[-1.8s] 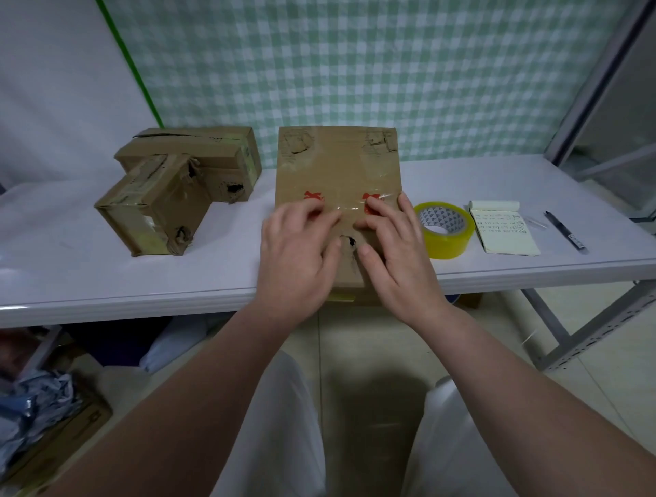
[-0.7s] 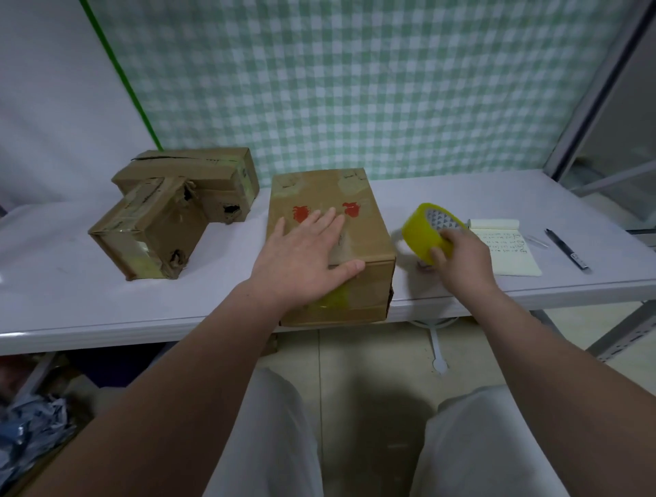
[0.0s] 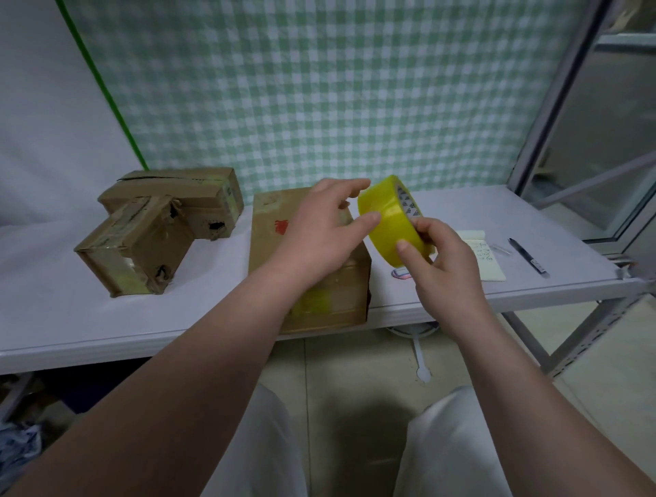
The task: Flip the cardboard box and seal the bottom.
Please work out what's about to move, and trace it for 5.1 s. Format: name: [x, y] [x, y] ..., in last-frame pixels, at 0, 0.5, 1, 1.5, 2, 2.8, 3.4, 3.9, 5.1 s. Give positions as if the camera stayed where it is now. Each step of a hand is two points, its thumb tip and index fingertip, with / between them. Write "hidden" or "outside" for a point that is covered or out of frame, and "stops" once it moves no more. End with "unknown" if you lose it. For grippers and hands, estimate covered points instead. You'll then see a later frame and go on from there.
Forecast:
yellow tape roll: [394, 220] [397, 242] [405, 259] [381, 275] [353, 318] [326, 301] [328, 289] [331, 290] [333, 293]
left hand: [377, 211]/[369, 178] [374, 201]/[378, 204] [364, 202]/[367, 208] [342, 196]/[345, 207] [323, 197]/[323, 205] [322, 223]/[317, 227] [320, 224]/[315, 229] [321, 226]/[317, 217] [313, 297]/[330, 222]
right hand: [398, 240]/[397, 221] [399, 242]/[399, 238] [406, 223]/[407, 240] [383, 232]/[377, 255] [336, 263]/[340, 300] [323, 261]/[327, 296] [324, 247]/[333, 278] [327, 243]/[334, 282] [321, 258]/[310, 276]

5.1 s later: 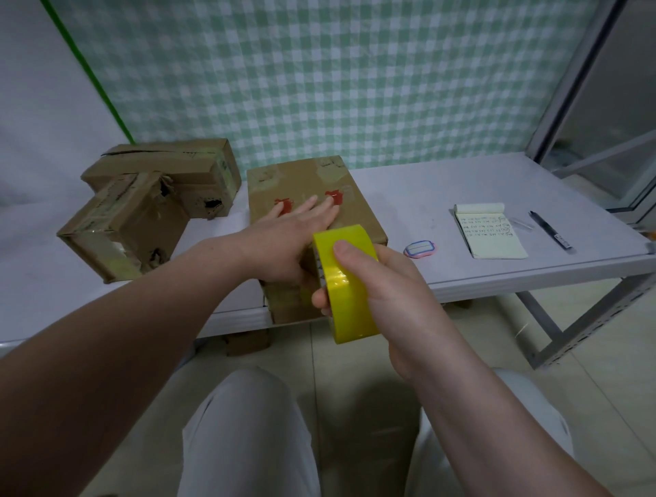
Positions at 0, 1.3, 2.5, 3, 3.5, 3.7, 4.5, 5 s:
yellow tape roll: [347, 284] [355, 322] [350, 321] [341, 316] [332, 317] stops
small pink box cutter: [419, 249] [419, 249] [419, 249] [419, 249] [415, 244] [413, 242] [404, 232] [368, 229]
left hand: [321, 282]/[338, 198] [347, 214]/[354, 194] [350, 239]/[339, 211] [328, 266]/[327, 271] [320, 271]/[324, 263] [334, 279]/[324, 262] stops
right hand: [332, 242]/[320, 262] [344, 289]/[336, 298] [337, 276]/[331, 299] [346, 264]/[332, 303] [414, 260]/[407, 250] [419, 260]/[410, 249] [413, 222]/[414, 216] [368, 222]/[370, 215]

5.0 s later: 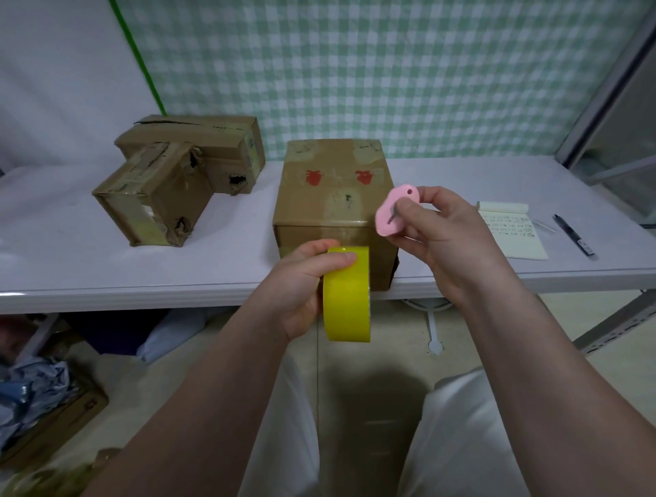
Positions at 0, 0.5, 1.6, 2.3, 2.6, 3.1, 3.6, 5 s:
yellow tape roll: [346, 293] [348, 296] [342, 312] [334, 311] [333, 311] [331, 308] stops
small pink box cutter: [396, 210] [354, 190] [356, 198] [356, 230] [346, 233] [344, 233] [366, 233] [357, 235]
left hand: [357, 257]/[348, 243] [357, 259]/[347, 245] [361, 270]/[361, 261] [344, 255]/[349, 258] [339, 254]/[346, 259] [340, 252]/[346, 257] [347, 258]/[347, 257] [341, 258]/[345, 262]
right hand: [396, 204]/[399, 197] [369, 194]/[351, 198] [339, 208]/[338, 193] [340, 229]/[341, 222] [333, 232]/[332, 226] [331, 228]/[329, 227] [351, 231]/[349, 225] [342, 227]/[341, 230]

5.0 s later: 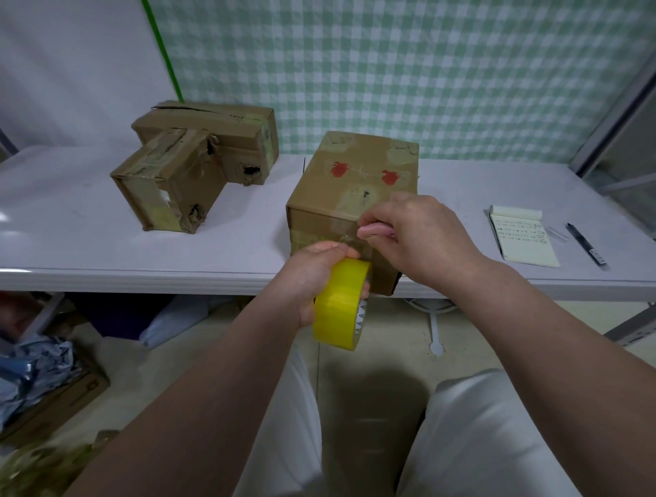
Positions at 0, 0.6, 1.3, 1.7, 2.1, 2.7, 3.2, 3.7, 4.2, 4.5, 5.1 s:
yellow tape roll: [341, 302] [338, 309] [330, 332] [343, 347] [361, 340] [370, 335] [413, 314] [507, 246] [481, 230] [492, 224] [492, 224]
small pink box cutter: [376, 231] [385, 233] [397, 247] [378, 270] [387, 268] [393, 266] hidden hidden hidden hidden hidden
left hand: [358, 253]/[361, 257] [355, 254]/[357, 255] [351, 270]/[357, 279] [364, 281]/[373, 279] [361, 282]/[371, 265] [367, 280]/[372, 270] [393, 277]/[388, 258] [382, 219]/[384, 198] [370, 223]/[375, 193] [386, 201]/[385, 186] [402, 208]/[393, 175]
right hand: [361, 221]/[359, 225] [366, 221]/[366, 223] [395, 254]/[374, 257] [366, 273]/[366, 281] [375, 270]/[374, 280] [374, 270]/[379, 280] [410, 256]/[395, 291] [475, 220]/[488, 238] [438, 240]/[450, 232] [462, 195]/[459, 196] [416, 192]/[402, 181]

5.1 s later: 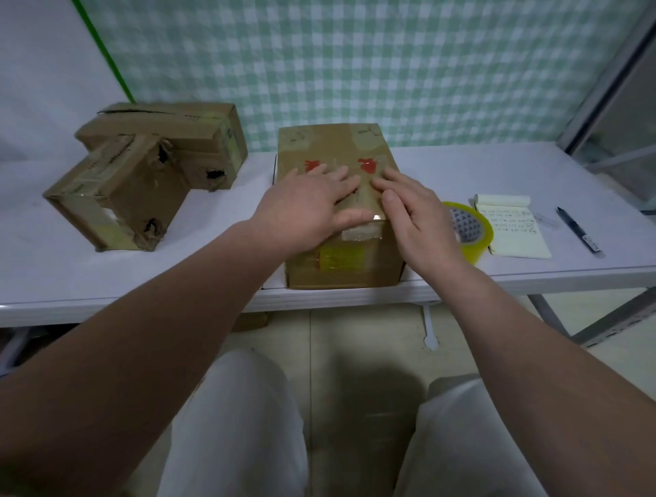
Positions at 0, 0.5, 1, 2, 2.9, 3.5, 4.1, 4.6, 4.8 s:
cardboard box with red marks: [340, 205] [340, 205] [340, 205] [340, 205] [338, 204] [293, 200] [297, 224] [299, 220] [305, 223]
left hand: [371, 212]/[361, 172] [367, 235]/[355, 173] [384, 225]/[354, 174] [340, 244]/[314, 163] [337, 241]/[309, 161] [235, 201]/[248, 210] [285, 269]/[230, 212] [231, 162]/[209, 131] [243, 167]/[223, 143]
right hand: [386, 192]/[371, 179] [385, 193]/[372, 178] [388, 190]/[373, 178] [371, 221]/[379, 173] [382, 194]/[411, 189] [295, 206]/[328, 161] [331, 180]/[355, 150] [346, 177]/[350, 164] [367, 170]/[359, 165]

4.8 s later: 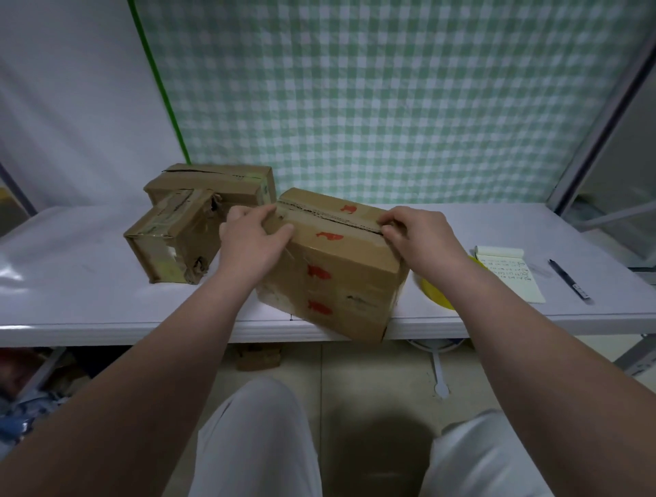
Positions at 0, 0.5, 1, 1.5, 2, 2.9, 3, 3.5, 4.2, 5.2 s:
cardboard box with red marks: [333, 263] [344, 267] [347, 271] stops
yellow tape roll: [443, 289] [443, 289] [443, 289] [444, 282] [459, 266] [400, 207] [396, 212] [392, 218] [398, 216] [389, 219]
left hand: [290, 218]/[274, 200] [295, 236]/[296, 223] [291, 259]/[293, 240] [311, 247]/[301, 239] [355, 255]/[317, 218] [375, 209]/[362, 170] [369, 219]/[356, 177] [345, 226]/[344, 198] [345, 224]/[351, 204] [338, 220]/[348, 223]
right hand: [386, 223]/[378, 219] [394, 227]/[404, 198] [403, 247]/[421, 210] [443, 253]/[444, 240] [455, 287]/[451, 278] [381, 228]/[384, 214] [374, 233]/[377, 223] [374, 240]/[378, 223] [375, 238]/[378, 225] [373, 230]/[374, 220]

